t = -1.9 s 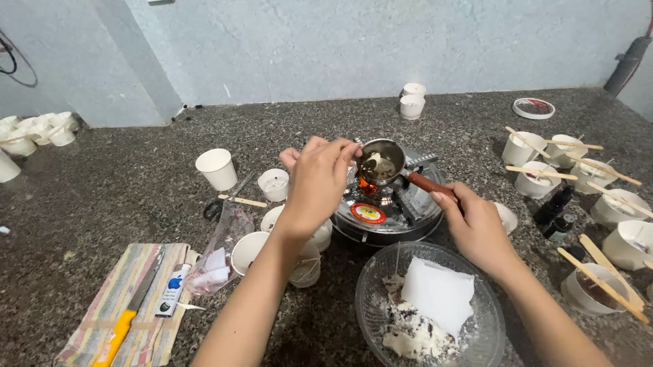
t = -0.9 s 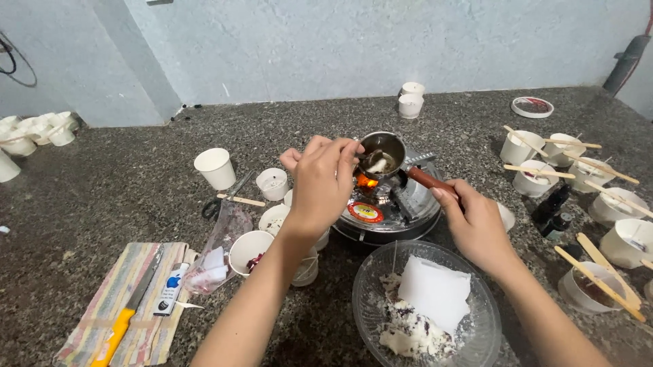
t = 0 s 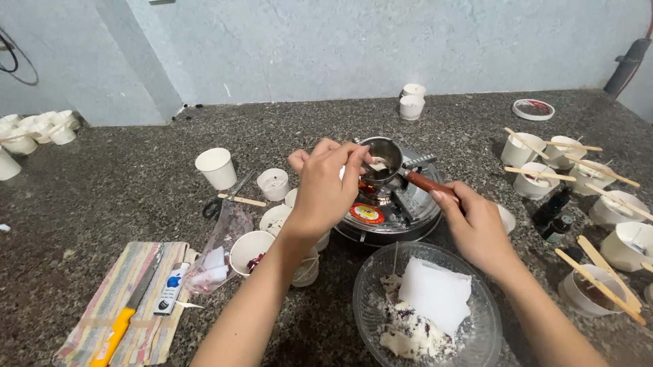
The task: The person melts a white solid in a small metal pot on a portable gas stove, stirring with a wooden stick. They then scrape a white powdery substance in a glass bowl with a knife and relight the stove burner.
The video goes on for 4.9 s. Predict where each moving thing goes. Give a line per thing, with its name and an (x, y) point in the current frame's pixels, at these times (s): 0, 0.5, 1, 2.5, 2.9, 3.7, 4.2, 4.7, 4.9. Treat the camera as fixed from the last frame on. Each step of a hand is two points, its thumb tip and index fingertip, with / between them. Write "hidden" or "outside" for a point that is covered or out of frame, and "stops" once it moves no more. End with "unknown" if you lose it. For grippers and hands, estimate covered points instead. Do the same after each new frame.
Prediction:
small metal spoon: (370, 163) (369, 158) (372, 163) (358, 158) (370, 164) (375, 167) (368, 168) (362, 168) (357, 168)
left hand: (364, 148)/(370, 166) (357, 149)/(366, 159) (362, 151)/(367, 163) (349, 141)/(359, 152) (368, 159)/(365, 168) (372, 165)/(370, 173) (382, 176)/(378, 181) (354, 149)/(366, 169) (344, 146)/(361, 166)

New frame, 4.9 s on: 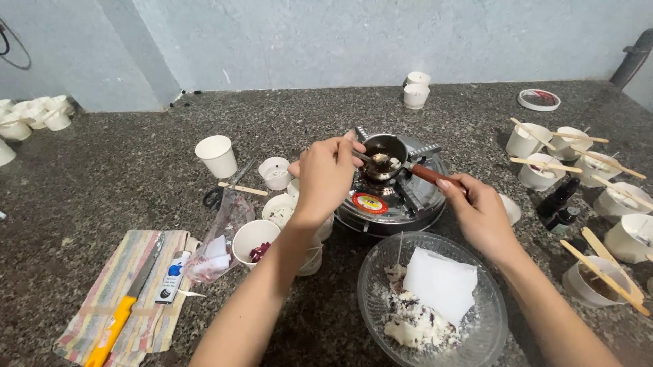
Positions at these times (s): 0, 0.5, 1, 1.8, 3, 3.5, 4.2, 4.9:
small metal spoon: (362, 156) (361, 146) (359, 152) (360, 146) (359, 145) (352, 152) (354, 130) (359, 147)
left hand: (349, 133)/(366, 155) (352, 126)/(361, 146) (351, 133)/(359, 153) (331, 128)/(356, 141) (339, 119)/(359, 139) (329, 130)/(347, 147) (319, 113)/(341, 126) (350, 136)/(362, 146)
right hand: (441, 186)/(437, 191) (445, 184)/(440, 187) (445, 185)/(441, 187) (446, 185)/(440, 188) (447, 182)/(442, 185) (447, 181)/(444, 182) stops

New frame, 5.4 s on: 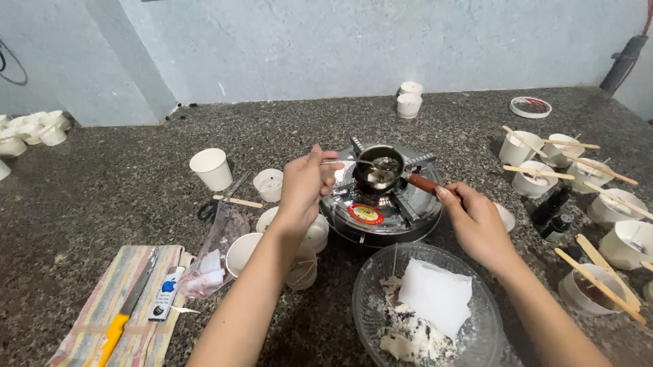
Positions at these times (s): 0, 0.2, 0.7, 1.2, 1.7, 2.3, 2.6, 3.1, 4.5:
small metal spoon: (348, 161) (348, 152) (360, 172) (349, 175) (350, 156) (364, 178) (372, 175) (371, 175) (363, 173)
left hand: (314, 147)/(335, 156) (313, 137)/(336, 150) (352, 156)/(362, 172) (322, 154)/(338, 167) (314, 139)/(332, 150) (363, 162)/(370, 170) (366, 162)/(373, 166) (363, 163)/(372, 170) (358, 155)/(366, 172)
right hand: (441, 191)/(438, 201) (442, 193)/(438, 203) (439, 194)/(436, 198) (434, 195)/(433, 197) stops

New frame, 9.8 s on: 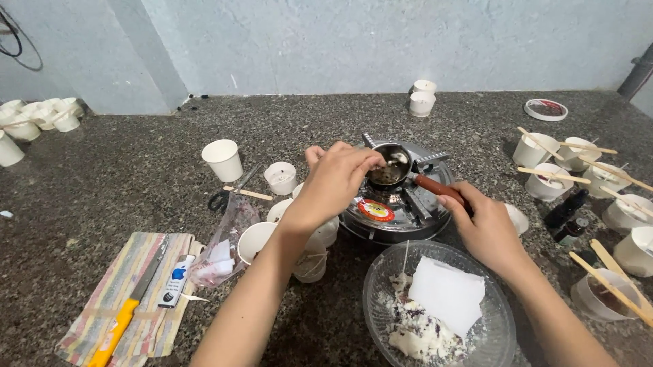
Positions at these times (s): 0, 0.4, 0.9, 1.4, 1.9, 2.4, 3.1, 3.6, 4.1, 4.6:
left hand: (377, 159)/(383, 165) (374, 156)/(376, 162) (372, 153)/(377, 164) (376, 158)/(377, 169) (372, 154)/(373, 171) (377, 159)/(377, 174) (372, 154)/(371, 175) (375, 160)/(378, 177) (381, 160)/(384, 173) (373, 155)/(377, 166)

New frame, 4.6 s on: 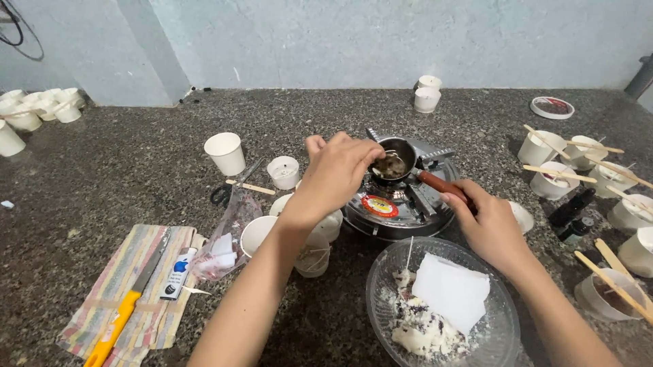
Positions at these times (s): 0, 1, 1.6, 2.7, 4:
left hand: (379, 149)/(382, 161) (386, 154)/(384, 175) (389, 157)/(390, 172) (374, 147)/(373, 161) (383, 151)/(379, 169)

